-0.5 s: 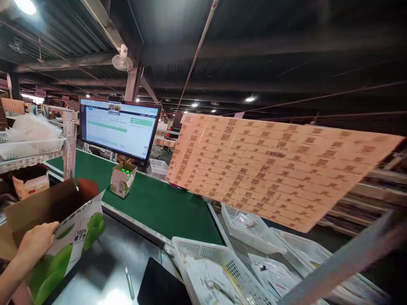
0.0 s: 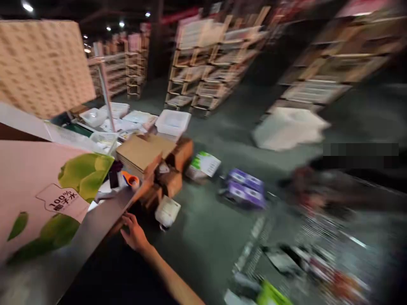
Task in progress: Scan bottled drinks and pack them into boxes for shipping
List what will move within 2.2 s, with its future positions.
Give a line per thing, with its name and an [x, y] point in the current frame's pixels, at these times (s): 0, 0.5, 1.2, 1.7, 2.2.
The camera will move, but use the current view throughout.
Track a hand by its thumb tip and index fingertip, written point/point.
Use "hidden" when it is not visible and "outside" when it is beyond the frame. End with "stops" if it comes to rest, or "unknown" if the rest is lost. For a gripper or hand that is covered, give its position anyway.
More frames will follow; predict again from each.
large white and green coconut water carton: [93, 241] [212, 182] [236, 201] [229, 149] [215, 153]
right hand: [126, 234]/[122, 220] [205, 304]/[202, 293] outside [301, 267]/[300, 269] [294, 227]/[288, 227]

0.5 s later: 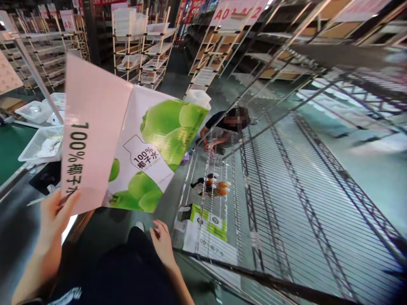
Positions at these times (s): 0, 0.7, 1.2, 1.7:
large white and green coconut water carton: [134, 144] [164, 158] [159, 123] [153, 129]
left hand: [78, 194]/[78, 188] [162, 161]/[163, 164] [163, 129]/[162, 131] [156, 135]/[153, 137]
right hand: [151, 227]/[151, 223] [203, 228]/[203, 225] [196, 183]/[197, 185] [194, 163]/[192, 164]

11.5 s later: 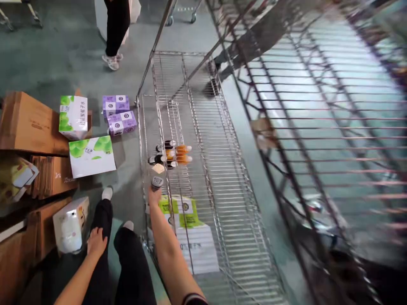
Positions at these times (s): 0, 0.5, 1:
left hand: [104, 235]/[103, 229] [103, 219]/[101, 211] [102, 218]/[101, 211]

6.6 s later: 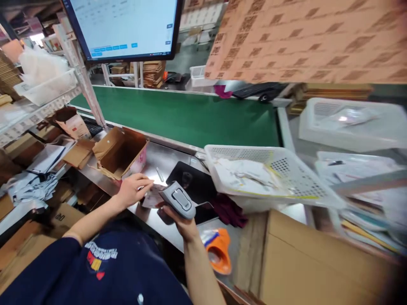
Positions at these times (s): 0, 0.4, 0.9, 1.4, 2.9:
gray handheld barcode scanner: [179, 201] [155, 160] [150, 154] [181, 201] [211, 276]
dark drink bottle with white cap: [147, 197] [147, 196] [147, 196] [147, 196] [179, 203]
left hand: [151, 184]/[154, 185] [128, 160]/[132, 157] [133, 155]/[130, 159] [138, 195]/[139, 173] [174, 178]/[189, 201]
right hand: [162, 205]/[160, 199] [147, 169]/[148, 166] [145, 163]/[145, 161] [171, 207]/[171, 202] [194, 273]/[199, 258]

